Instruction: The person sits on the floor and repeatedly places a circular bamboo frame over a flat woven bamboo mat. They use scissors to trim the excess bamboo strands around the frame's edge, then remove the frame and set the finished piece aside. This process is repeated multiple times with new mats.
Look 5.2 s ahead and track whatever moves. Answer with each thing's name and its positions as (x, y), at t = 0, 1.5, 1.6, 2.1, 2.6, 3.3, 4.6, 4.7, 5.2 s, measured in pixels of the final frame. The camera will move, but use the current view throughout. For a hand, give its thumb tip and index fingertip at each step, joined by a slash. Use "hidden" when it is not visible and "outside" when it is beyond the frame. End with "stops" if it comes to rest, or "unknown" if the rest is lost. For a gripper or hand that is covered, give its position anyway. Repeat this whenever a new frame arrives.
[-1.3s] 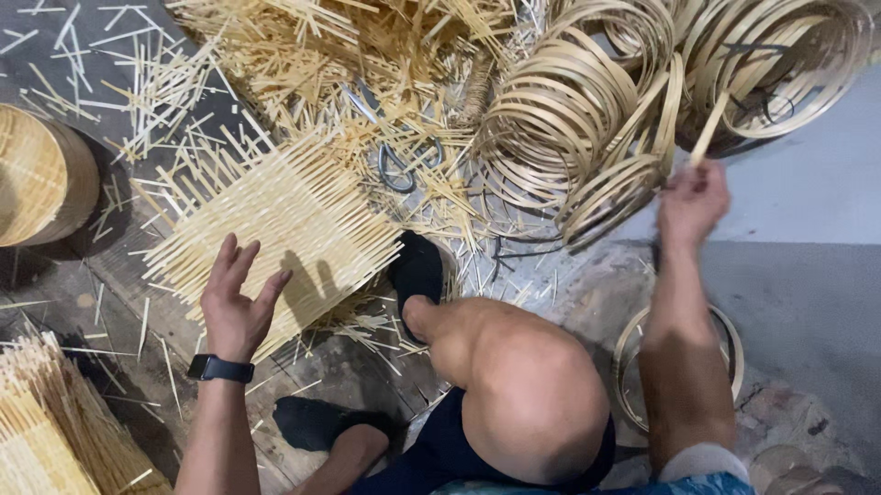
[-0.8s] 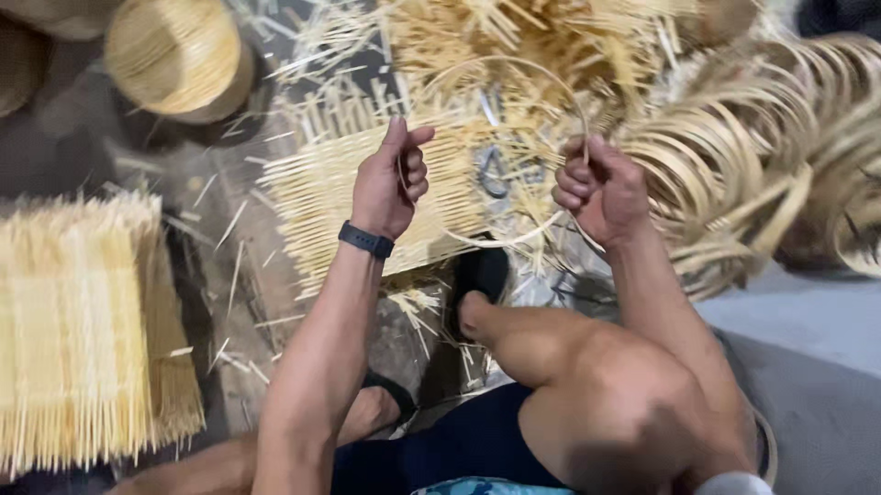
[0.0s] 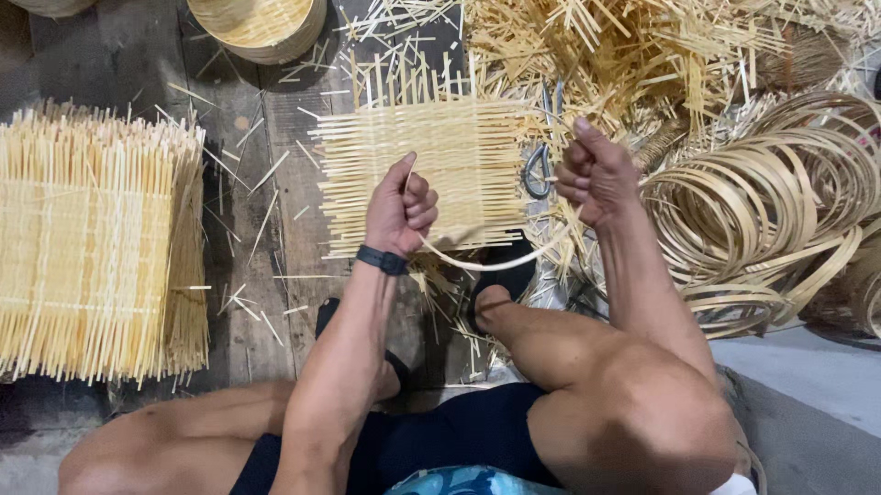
thin bamboo ring: (493, 182) (441, 187) (440, 182) (423, 177) (421, 174) (422, 178) (430, 176) (430, 178) (426, 170)
left hand: (408, 155)/(407, 187) (361, 149)/(368, 176) (356, 148)/(367, 174) (359, 173)/(355, 168) (362, 177)/(354, 172) (364, 179)/(357, 174) (417, 112)/(416, 118) (416, 115)/(415, 124) (430, 125)/(412, 116)
right hand: (582, 120)/(590, 157) (495, 101)/(511, 136) (494, 100)/(513, 134) (482, 163)/(487, 156) (478, 164)/(485, 157) (480, 166)/(485, 159) (435, 115)/(434, 110) (437, 112)/(437, 117) (556, 104)/(555, 109)

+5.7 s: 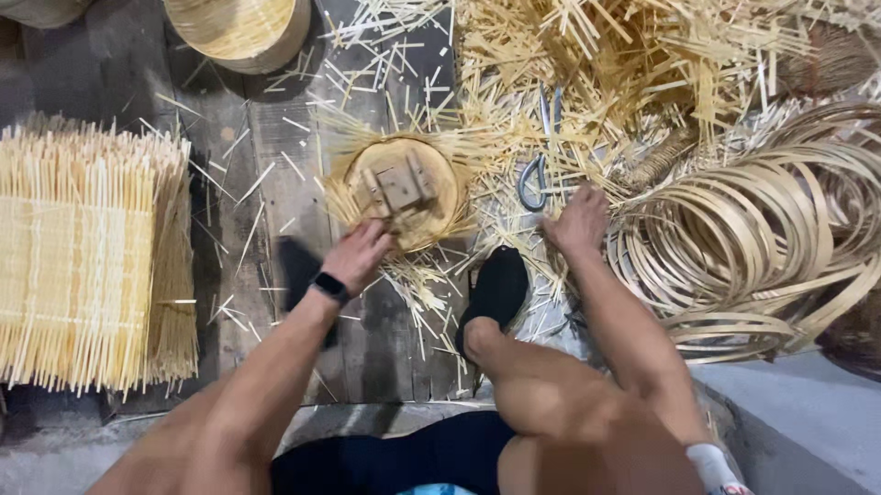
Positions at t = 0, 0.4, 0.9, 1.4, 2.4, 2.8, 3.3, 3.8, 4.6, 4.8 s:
thin bamboo ring: (401, 190) (390, 197) (391, 182) (401, 195) (402, 195) (406, 202) (407, 206) (402, 201) (396, 189) (405, 194)
round wooden mold with handle: (401, 187) (392, 194) (394, 182) (402, 193) (404, 196) (410, 203) (412, 207) (405, 200) (398, 191) (408, 195)
large metal scissors: (548, 154) (548, 154) (552, 160) (548, 178) (491, 188) (497, 180) (486, 170) (477, 167) (480, 172) (472, 165)
bunch of bamboo offcuts: (581, 186) (749, 61) hidden hidden hidden hidden hidden hidden hidden hidden
left hand: (379, 254)/(391, 237) (426, 203)/(360, 161) (424, 207)/(381, 154) (433, 213)/(366, 166) (427, 229)/(389, 160) (419, 238)/(404, 162) (406, 247)/(428, 175) (429, 215)/(383, 165) (435, 214)/(359, 173) (431, 223)/(376, 167)
right hand: (552, 208)/(583, 190) (712, 91)/(698, 110) (539, 200)/(571, 178) (516, 209)/(518, 210) (499, 207)/(523, 198) (507, 195)/(530, 179) (498, 190)/(521, 169) (486, 191)/(513, 165) (490, 189)/(515, 163) (489, 180)/(512, 168)

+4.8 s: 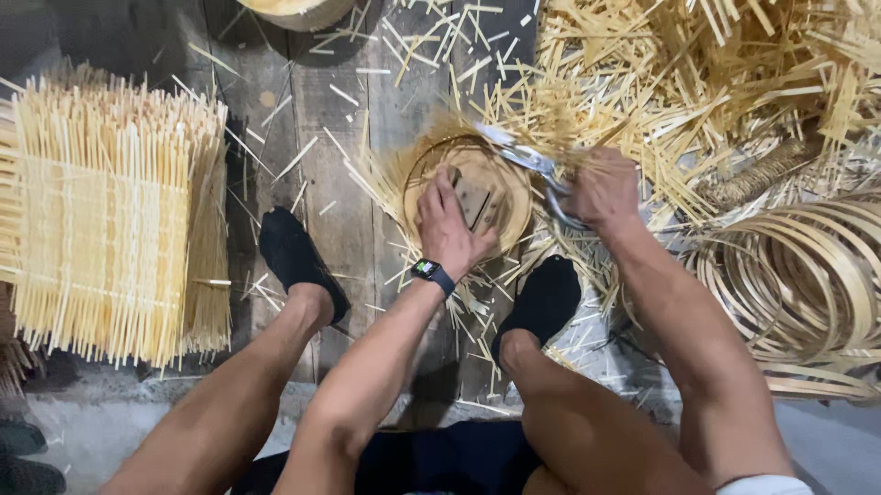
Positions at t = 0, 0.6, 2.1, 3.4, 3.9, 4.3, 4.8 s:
thin bamboo ring: (467, 197) (468, 203) (463, 206) (466, 211) (461, 222) (473, 223) (471, 219)
woven bamboo mat: (464, 197) (468, 203) (463, 206) (466, 211) (461, 222) (473, 223) (471, 219)
round wooden mold with handle: (469, 198) (472, 208) (468, 210) (469, 215) (459, 226) (471, 228) (472, 225)
large metal scissors: (542, 166) (554, 174) (556, 179) (708, 128) (681, 183) (623, 153) (615, 146)
left hand: (490, 230)/(438, 165) (467, 248)/(470, 167) (479, 235)/(474, 168) (488, 222)/(495, 193) (457, 184)/(441, 161) (479, 175)/(470, 159) (479, 169)/(468, 155)
right hand: (560, 185)/(587, 173) (567, 195)/(594, 180) (565, 196)/(596, 185) (679, 138)/(683, 150) (632, 193)/(640, 189) (601, 187)/(627, 167) (531, 206)/(537, 208)

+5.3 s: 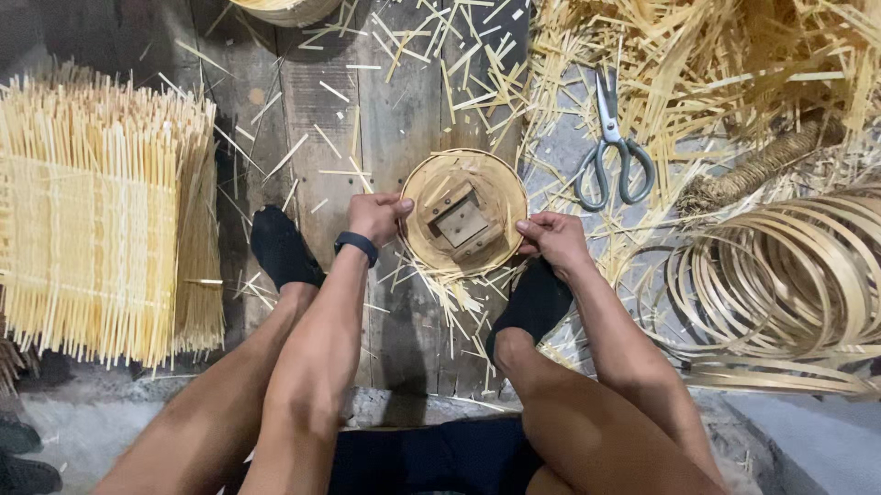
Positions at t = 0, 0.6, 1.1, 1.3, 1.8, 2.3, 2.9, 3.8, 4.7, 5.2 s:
thin bamboo ring: (463, 213) (465, 182) (481, 179) (482, 170) (417, 178) (443, 130) outside outside stops
woven bamboo mat: (463, 213) (465, 182) (477, 173) (479, 165) (417, 178) (443, 130) outside outside stops
round wooden mold with handle: (461, 217) (464, 185) (494, 191) (495, 185) (587, 175) (603, 179) (604, 180) (491, 166) (456, 155) (456, 155)
woven bamboo mat: hidden hidden (85, 226) (85, 226) (85, 226) (85, 226) (85, 226) (85, 226) (62, 194) (124, 194)
left hand: (410, 202)/(405, 199) (430, 228)/(440, 228) (441, 217)/(433, 189) (457, 188)/(456, 161) (365, 134)/(363, 141) (423, 210)/(440, 185) (290, 9)/outside (433, 155)/(429, 142) (77, 190)/(85, 195) (149, 174)/(134, 164)
right hand: (520, 222)/(521, 224) (509, 221)/(505, 228) (506, 207)/(518, 176) (496, 206)/(503, 181) (594, 191)/(605, 186) (572, 191)/(626, 153) (577, 200)/(630, 157) (563, 164)/(534, 152) (535, 204)/(526, 215) (540, 201)/(528, 206)

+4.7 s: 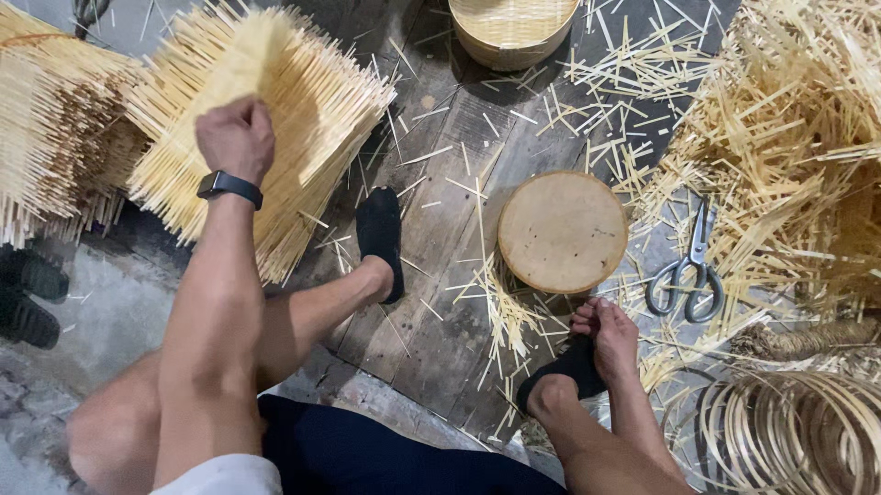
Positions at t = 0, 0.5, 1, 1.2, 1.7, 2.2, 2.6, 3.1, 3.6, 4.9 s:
woven bamboo mat: (248, 103) (287, 127) (535, 177) (558, 229) stops
thin bamboo ring: hidden hidden hidden hidden hidden hidden hidden hidden (782, 300) (557, 240)
left hand: (266, 107)/(265, 114) (322, 123)/(315, 110) (514, 261)/(539, 243) (530, 328)/(556, 309) (514, 270)/(532, 210) (512, 279)/(563, 249) (522, 286)/(575, 249) (566, 294)/(596, 239) (647, 226)/(674, 239) (502, 197)/(498, 194)
right hand: (602, 300)/(588, 305) (606, 299)/(591, 298) (655, 280)/(623, 268) (609, 280)/(613, 271) (613, 281)/(619, 269) (653, 286)/(655, 286) (764, 412)/(774, 416) (780, 446)/(788, 441) outside (621, 264)/(632, 255)

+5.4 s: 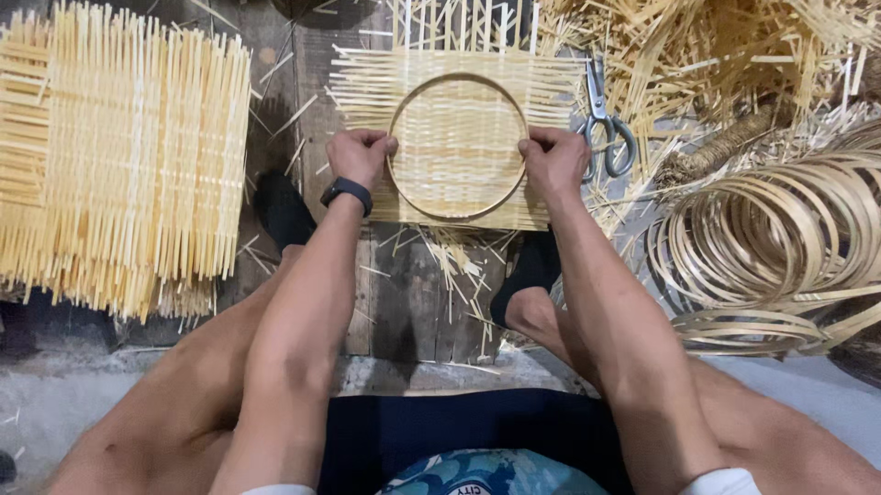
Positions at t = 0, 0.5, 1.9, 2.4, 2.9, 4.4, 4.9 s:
large metal scissors: (600, 121) (600, 121) (600, 121) (600, 121) (600, 121) (600, 121) (574, 155)
woven bamboo mat: (457, 138) (457, 138) (457, 138) (459, 145) (456, 154) (454, 160) (440, 148)
thin bamboo ring: (457, 146) (458, 147) (467, 148) (459, 145) (456, 154) (455, 165) (442, 153)
left hand: (391, 140)/(383, 136) (391, 145)/(384, 142) (455, 71)/(452, 70) (453, 66)/(449, 75) (454, 73)/(443, 91) (440, 208)/(449, 196) (478, 175)/(404, 133)
right hand: (526, 143)/(530, 132) (528, 143)/(532, 133) (428, 217)/(429, 163) (477, 66)/(474, 68) (500, 82)/(505, 115) (596, 178)/(609, 179) (569, 195)/(584, 180)

